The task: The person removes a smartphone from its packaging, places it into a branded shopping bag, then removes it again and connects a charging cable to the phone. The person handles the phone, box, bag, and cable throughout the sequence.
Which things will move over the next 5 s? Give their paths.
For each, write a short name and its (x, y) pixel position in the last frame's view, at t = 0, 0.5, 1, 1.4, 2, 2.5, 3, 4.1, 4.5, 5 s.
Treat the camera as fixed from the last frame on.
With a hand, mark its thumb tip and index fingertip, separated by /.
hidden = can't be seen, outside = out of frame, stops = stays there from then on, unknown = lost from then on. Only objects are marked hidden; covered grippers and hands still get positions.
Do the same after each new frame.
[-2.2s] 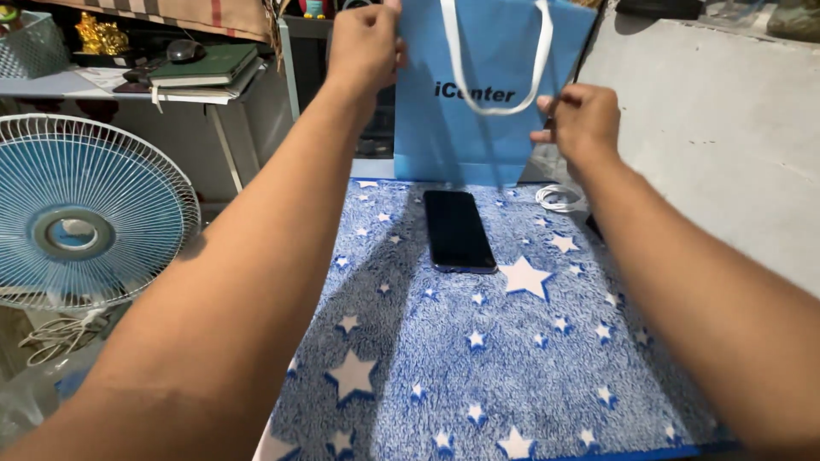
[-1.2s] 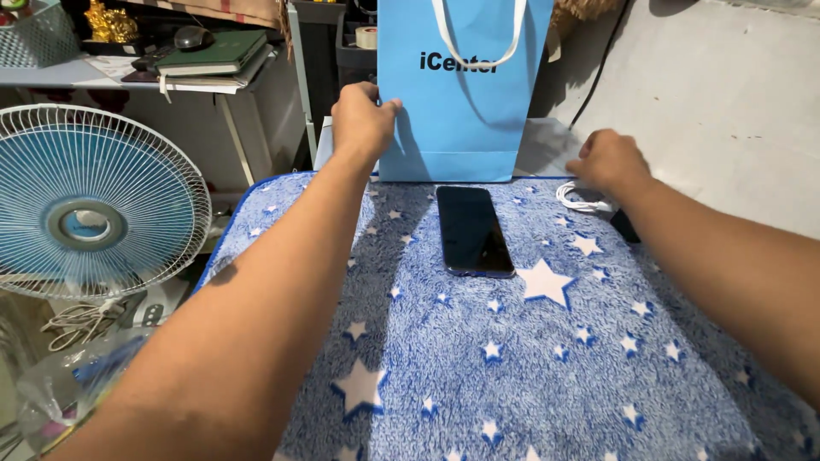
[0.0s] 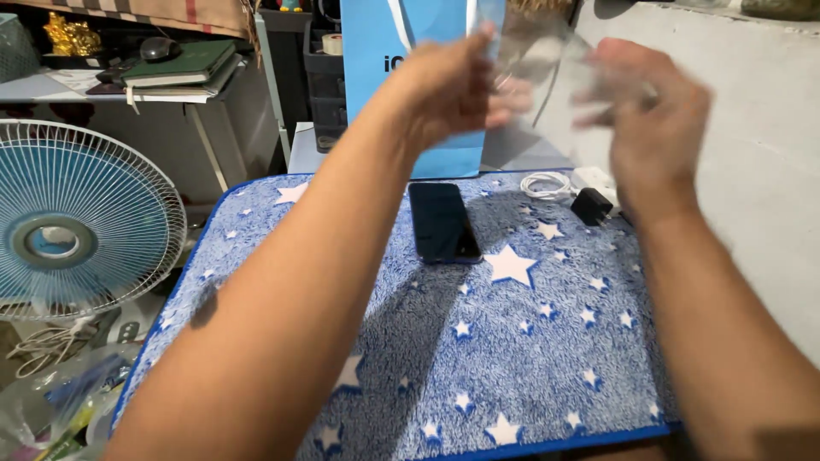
blue iCenter paper bag: (404, 70) (425, 83) (452, 92) (459, 129) (451, 157) (458, 142) (453, 128) (436, 93) (433, 93) (428, 81)
clear plastic wrapper: (557, 77) (576, 2) outside outside (492, 70) (529, 208) (460, 184) hidden hidden hidden
left hand: (477, 41)/(489, 61) outside (420, 40)/(418, 20) (428, 112)/(424, 107) (425, 159)/(417, 145) (444, 177)/(395, 131) (444, 167)/(420, 156) (412, 60)/outside (366, 113)/(339, 108) (379, 142)/(355, 137)
right hand: (600, 75)/(597, 48) outside outside outside (519, 103)/(514, 90) (514, 181)/(514, 162) (472, 147)/(466, 133) (496, 122)/(533, 84) (480, 131)/(480, 129) (480, 148)/(482, 141)

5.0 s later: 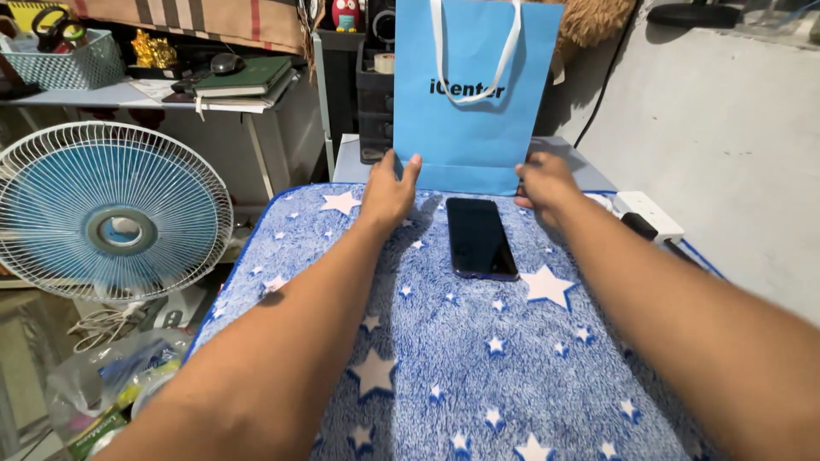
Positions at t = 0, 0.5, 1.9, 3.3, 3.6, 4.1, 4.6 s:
black smartphone: (480, 237) (480, 237) (446, 210) (442, 215) stops
left hand: (417, 155)/(393, 149) (448, 222)/(436, 230) (419, 197)/(437, 192) (412, 200)/(429, 198) (412, 201)/(433, 200) (436, 203)/(429, 202) (404, 196)/(428, 188)
right hand: (517, 164)/(519, 157) (525, 220)/(524, 229) (482, 207)/(476, 194) (486, 210)/(473, 203) (490, 210)/(477, 203) (496, 205)/(476, 197) (495, 205)/(476, 199)

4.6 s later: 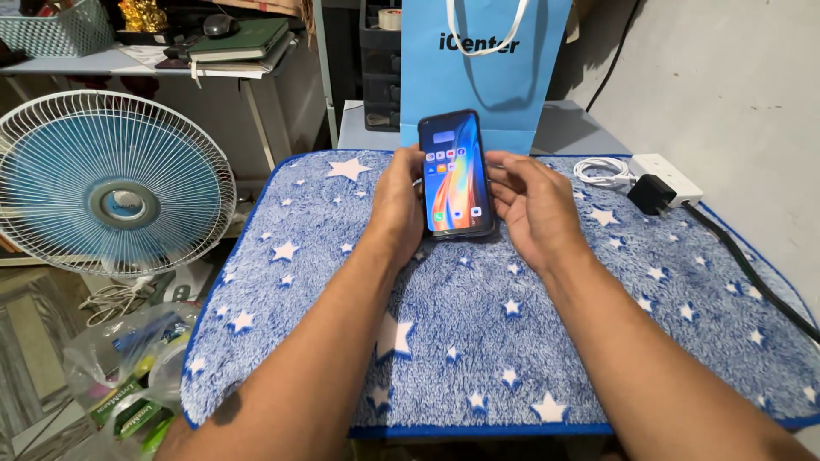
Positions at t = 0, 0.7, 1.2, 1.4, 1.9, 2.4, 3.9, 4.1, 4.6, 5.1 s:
black smartphone: (455, 174) (459, 175) (460, 196) (464, 195) (435, 196) (457, 195) (454, 194) (465, 189) (471, 182) (458, 192)
black charger plug: (651, 195) (651, 195) (640, 204) (627, 197) (594, 179) (591, 188) (576, 195) stops
white charging cable: (602, 172) (602, 172) (595, 173) (603, 168) (548, 164) (543, 177) (543, 177) (543, 179) (552, 173) (541, 178)
left hand: (418, 152)/(442, 144) (444, 165)/(431, 141) (436, 167)/(439, 183) (454, 171)/(436, 180) (490, 186)/(441, 132) (474, 188)/(455, 150) (446, 236)/(401, 168) (470, 221)/(420, 155) (485, 207)/(445, 168) (463, 238)/(407, 169)
right hand: (511, 160)/(491, 155) (513, 159)/(493, 158) (606, 180)/(617, 156) (619, 202)/(626, 172) (576, 186)/(587, 165) (571, 189)/(578, 177) (553, 200)/(555, 175) (551, 200)/(553, 177) stops

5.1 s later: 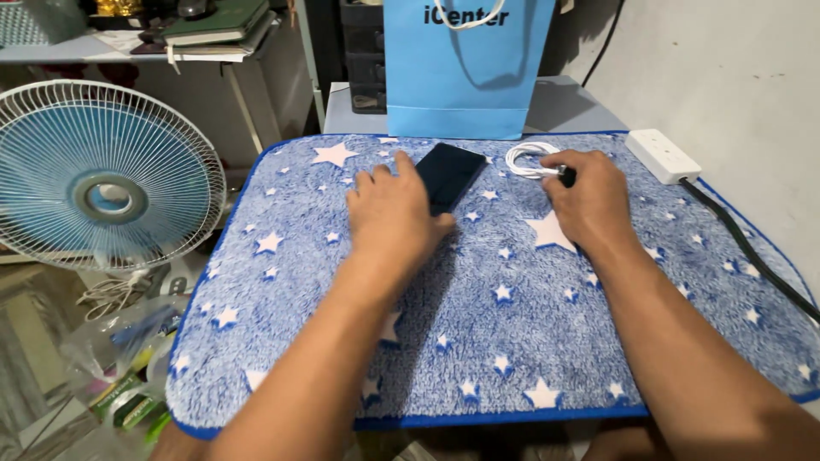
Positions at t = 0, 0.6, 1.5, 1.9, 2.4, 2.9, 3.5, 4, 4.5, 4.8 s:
black smartphone: (445, 178) (434, 184) (437, 185) (447, 187) (428, 170) stops
black charger plug: (566, 175) (537, 198) (569, 183) (582, 180) (582, 180) (582, 180) (563, 184) (548, 187) (570, 194) (584, 199)
white charging cable: (532, 160) (462, 190) (509, 163) (509, 158) (509, 158) (509, 158) (509, 158) (492, 138) (559, 125) (567, 124)
left hand: (454, 225)/(394, 155) (476, 237)/(404, 161) (472, 231)/(408, 169) (468, 221)/(416, 174) (452, 191)/(415, 161) (474, 161)/(471, 157) (398, 146)/(404, 131) (378, 151)/(385, 134) (501, 169)/(501, 169) (515, 152)/(511, 146)
right hand: (543, 182)/(544, 162) (501, 219)/(519, 168) (553, 194)/(571, 171) (512, 207)/(514, 190) (505, 154)/(498, 158) (493, 165)/(483, 161) (531, 146)/(539, 131) (528, 160)/(526, 146) (567, 137)/(561, 152) (581, 132)/(562, 150)

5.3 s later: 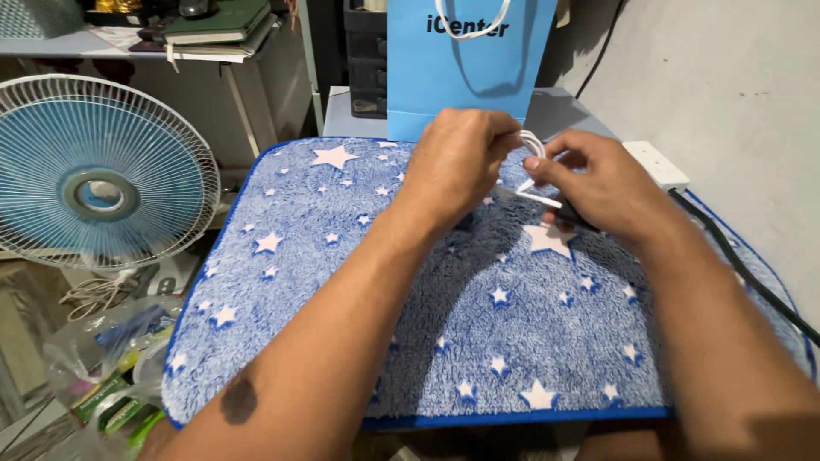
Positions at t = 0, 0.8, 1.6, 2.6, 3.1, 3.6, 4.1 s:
black charger plug: (573, 214) (570, 218) (610, 184) (585, 197) (629, 192) (715, 197) (686, 213)
white charging cable: (525, 160) (516, 173) (571, 117) (561, 140) (570, 116) (577, 85) (502, 146)
left hand: (514, 137)/(515, 131) (500, 129)/(492, 137) (500, 123)/(511, 122) (570, 75)/(574, 68) (520, 124)/(519, 118) (356, 33)/(366, 32) (252, 49)/(269, 35)
right hand: (526, 163)/(533, 169) (524, 165)/(515, 183) (584, 106)/(571, 104) (558, 127)/(551, 145) (596, 109)/(573, 131) (664, 117)/(639, 141) (668, 151)/(636, 177)

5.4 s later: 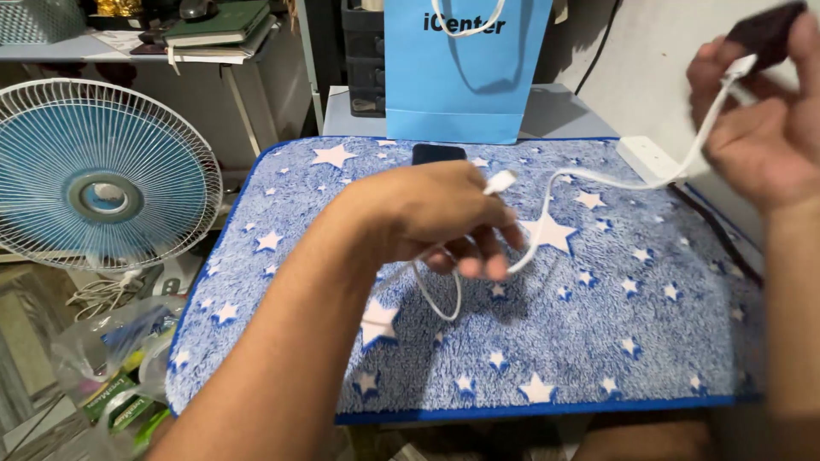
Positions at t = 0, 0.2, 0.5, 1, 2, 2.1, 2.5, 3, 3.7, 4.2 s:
black charger plug: (766, 35) (666, 116) (670, 150) (673, 143) (670, 148) stops
white charging cable: (545, 211) (533, 219) (488, 198) (485, 185) (486, 187) (486, 188) (485, 189) (481, 176) (455, 190) (504, 218)
left hand: (498, 209)/(511, 237) (461, 178)/(476, 207) (386, 127)/(406, 156) (299, 124)/(344, 158) (317, 129)/(358, 165) (316, 128)/(357, 164) (315, 128)/(356, 165) (294, 136)/(346, 160) (293, 145)/(340, 154) (302, 106)/(329, 121)
right hand: (756, 31)/(719, 52) (682, 99)/(680, 111) (682, 130)/(681, 136) (671, 121)/(677, 127) (665, 135)/(684, 139) (662, 138)/(680, 141) (660, 143)/(678, 147) (655, 26)/(645, 27) (477, 198)/(475, 205) (657, 239)/(660, 261)

